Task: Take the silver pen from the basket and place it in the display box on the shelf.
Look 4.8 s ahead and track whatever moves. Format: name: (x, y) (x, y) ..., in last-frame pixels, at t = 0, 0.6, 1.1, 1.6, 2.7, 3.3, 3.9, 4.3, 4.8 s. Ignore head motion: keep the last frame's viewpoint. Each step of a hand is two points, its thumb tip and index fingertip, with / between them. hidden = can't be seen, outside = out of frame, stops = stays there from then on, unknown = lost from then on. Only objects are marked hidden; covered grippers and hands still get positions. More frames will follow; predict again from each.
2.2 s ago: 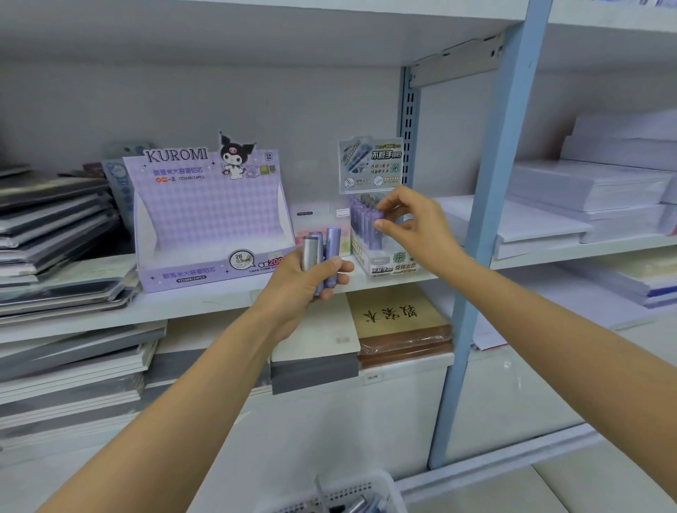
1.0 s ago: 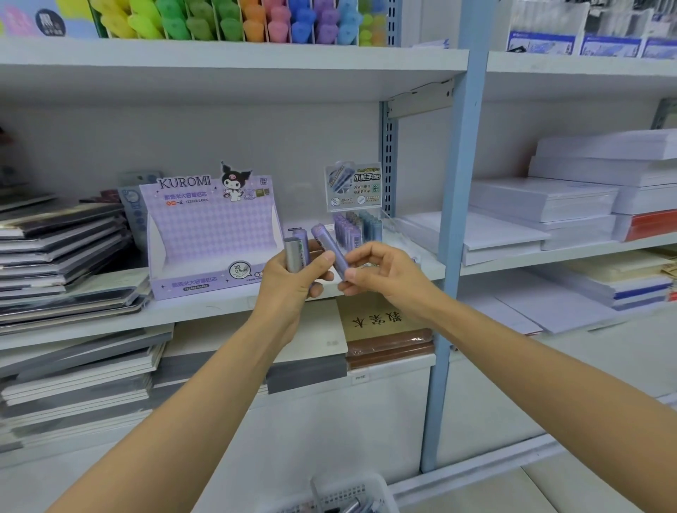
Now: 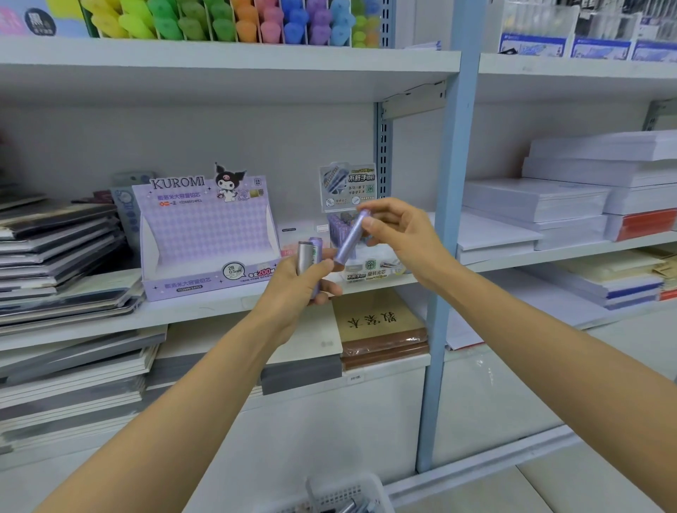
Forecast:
purple lead tube: (316, 261) (306, 271) (323, 271) (357, 261) (383, 205) (380, 220) (378, 222) hidden hidden
silver lead tube: (305, 260) (293, 269) (300, 272) (317, 270) (332, 213) (327, 218) (330, 217) (335, 207) (332, 199)
left hand: (332, 260)/(337, 256) (317, 267)/(322, 260) (326, 265)/(337, 268) (344, 260)/(350, 263) (339, 203)/(346, 206) (334, 209)/(342, 212) (339, 210)/(344, 215) (344, 203)/(352, 207) (330, 200)/(333, 194)
right hand: (364, 223)/(356, 209) (357, 232)/(351, 222) (359, 231)/(352, 224) (366, 237)/(355, 229) (387, 190)/(387, 186) (376, 213)/(376, 209) (375, 211)/(375, 210) (342, 195)/(331, 186) (345, 216)/(347, 215)

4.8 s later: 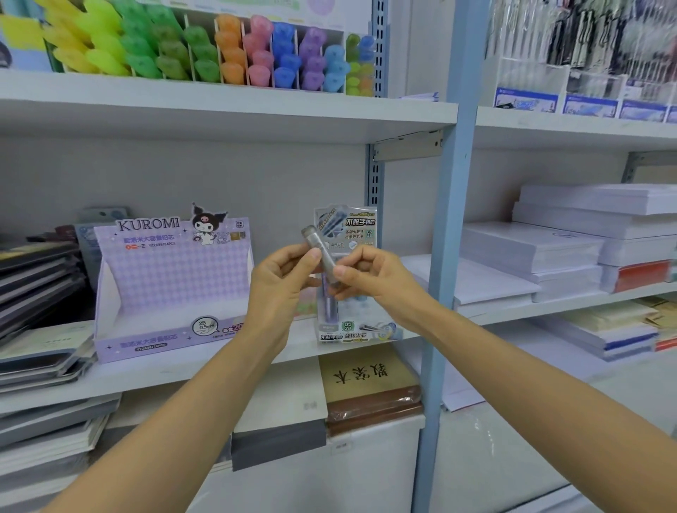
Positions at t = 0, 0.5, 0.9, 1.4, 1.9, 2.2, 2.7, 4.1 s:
silver lead tube: (320, 253) (341, 271) (352, 281) (344, 286) stops
left hand: (319, 253)/(321, 246) (331, 295)/(327, 276) (322, 368)/(330, 320) (315, 365)/(328, 322) (263, 426)/(273, 389) outside outside outside
right hand: (334, 271)/(337, 269) (349, 252)/(341, 240) (359, 273)/(350, 262) (345, 275)/(341, 269) (280, 368)/(271, 369) outside outside outside

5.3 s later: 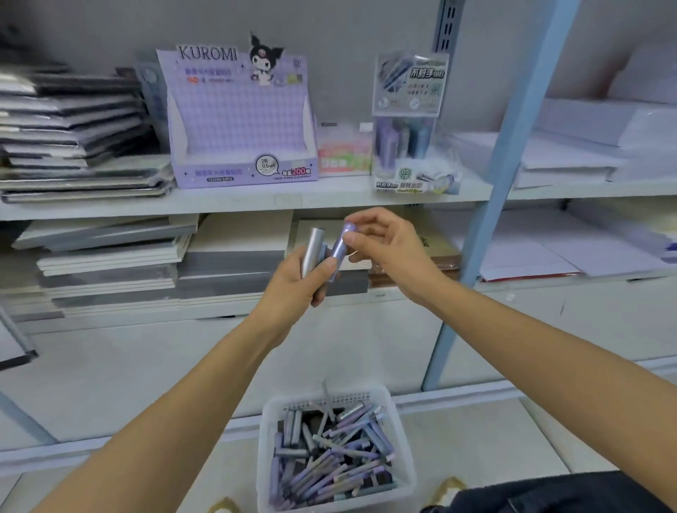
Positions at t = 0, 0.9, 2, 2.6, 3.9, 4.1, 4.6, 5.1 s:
purple lead tube: (341, 246) (440, 122) hidden hidden hidden hidden hidden hidden
silver lead tube: (312, 254) (367, 105) (386, 99) (413, 82) (446, 112) (438, 127) (434, 135) hidden
light blue lead tube: (322, 257) (384, 104) (404, 97) (376, 81) (386, 89) (384, 93) (389, 103) (401, 106)
left hand: (333, 257)/(334, 258) (388, 111)/(395, 113) (405, 108)/(412, 116) (401, 106)/(394, 107) (388, 104)/(402, 98) (390, 108)/(400, 104) (394, 121)/(395, 115) (396, 122)/(404, 118)
right hand: (347, 236)/(346, 223) (453, 108)/(450, 96) (418, 52)/(406, 42) (436, 54)/(435, 64) (452, 96)/(458, 86) (439, 112)/(446, 103) (431, 122)/(444, 113) (434, 82)/(427, 56)

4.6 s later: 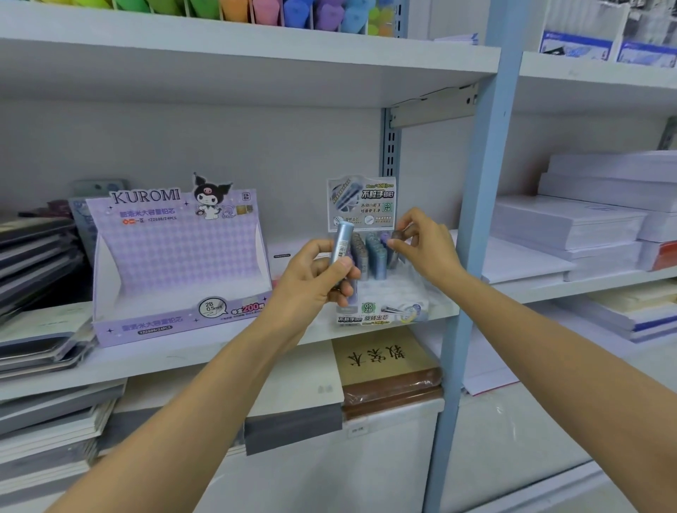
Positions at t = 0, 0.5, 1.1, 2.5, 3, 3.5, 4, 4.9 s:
light blue lead tube: (341, 246) (353, 250) (366, 245) (385, 267) (381, 282) hidden hidden hidden
left hand: (349, 259)/(350, 250) (351, 262)/(359, 254) (362, 249)/(367, 239) (360, 361)/(369, 306) (281, 449)/(293, 418) outside outside outside
right hand: (387, 240)/(399, 232) (385, 220)/(374, 196) (386, 251)/(382, 257) (385, 263)/(386, 253) (307, 423)/(303, 423) outside outside outside

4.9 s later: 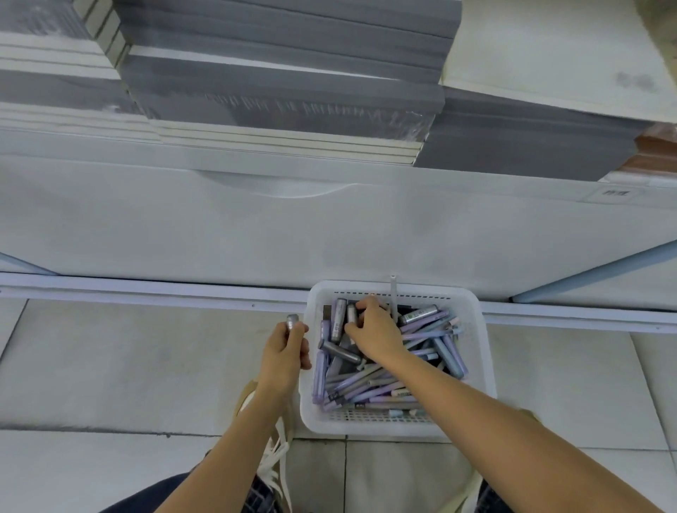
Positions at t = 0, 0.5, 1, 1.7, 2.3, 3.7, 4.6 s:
silver lead tube: (342, 352) (342, 352) (342, 352) (331, 352) (388, 268) hidden hidden
silver lead tube: (338, 319) (336, 324) (325, 345) (308, 348) (337, 299) hidden hidden
silver lead tube: hidden hidden (311, 340) (295, 333) (318, 273) hidden hidden
silver lead tube: (292, 326) (296, 326) (300, 336) (289, 338) (320, 289) hidden hidden
left hand: (298, 325)/(306, 334) (301, 325)/(308, 336) (330, 329)/(334, 328) (309, 331)/(317, 347) (357, 283)/(356, 283) unknown
right hand: (348, 320)/(358, 303) (335, 320)/(346, 304) (320, 341)/(316, 318) (331, 356)/(331, 338) (389, 274)/(397, 250) unknown

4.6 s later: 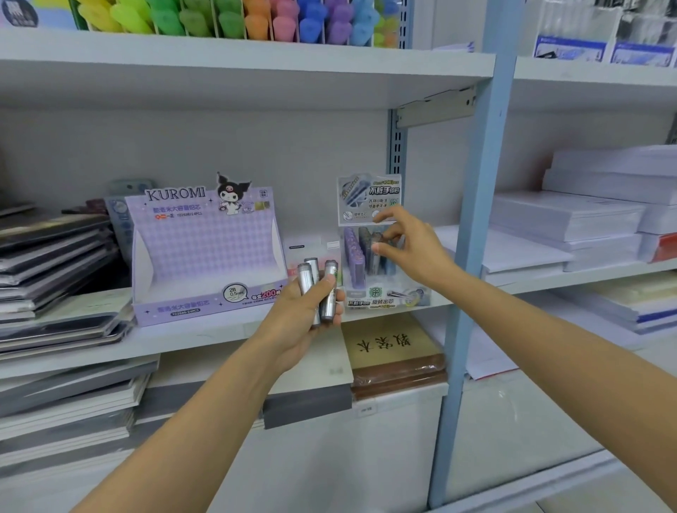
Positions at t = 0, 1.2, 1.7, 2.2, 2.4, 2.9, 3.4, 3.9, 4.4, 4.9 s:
silver lead tube: (329, 289) (358, 276) (391, 254) (378, 258) (377, 262) hidden hidden hidden hidden hidden
silver lead tube: (314, 279) (325, 285) (319, 281) (325, 286) (331, 286) (344, 285) (345, 275) (364, 291) (380, 261) (378, 268)
silver lead tube: (306, 283) (313, 291) (305, 288) (308, 294) (308, 296) (310, 296) (300, 285) (324, 293) (322, 300) (331, 291)
left hand: (333, 273)/(339, 277) (351, 288)/(351, 289) (336, 284)/(341, 287) (336, 287)/(338, 291) (339, 292)/(338, 295) (344, 286)/(342, 284) (339, 273)/(336, 275) (360, 287)/(359, 282) (328, 282)/(337, 266) (339, 304)/(336, 287)
right hand: (372, 246)/(375, 230) (364, 253)/(363, 240) (392, 239)/(393, 225) (375, 251)/(374, 233) (374, 255)/(377, 244) (351, 286)/(333, 263) (364, 276)/(346, 288) (360, 269)/(353, 257) (385, 247)/(384, 240) (377, 265)/(376, 256)

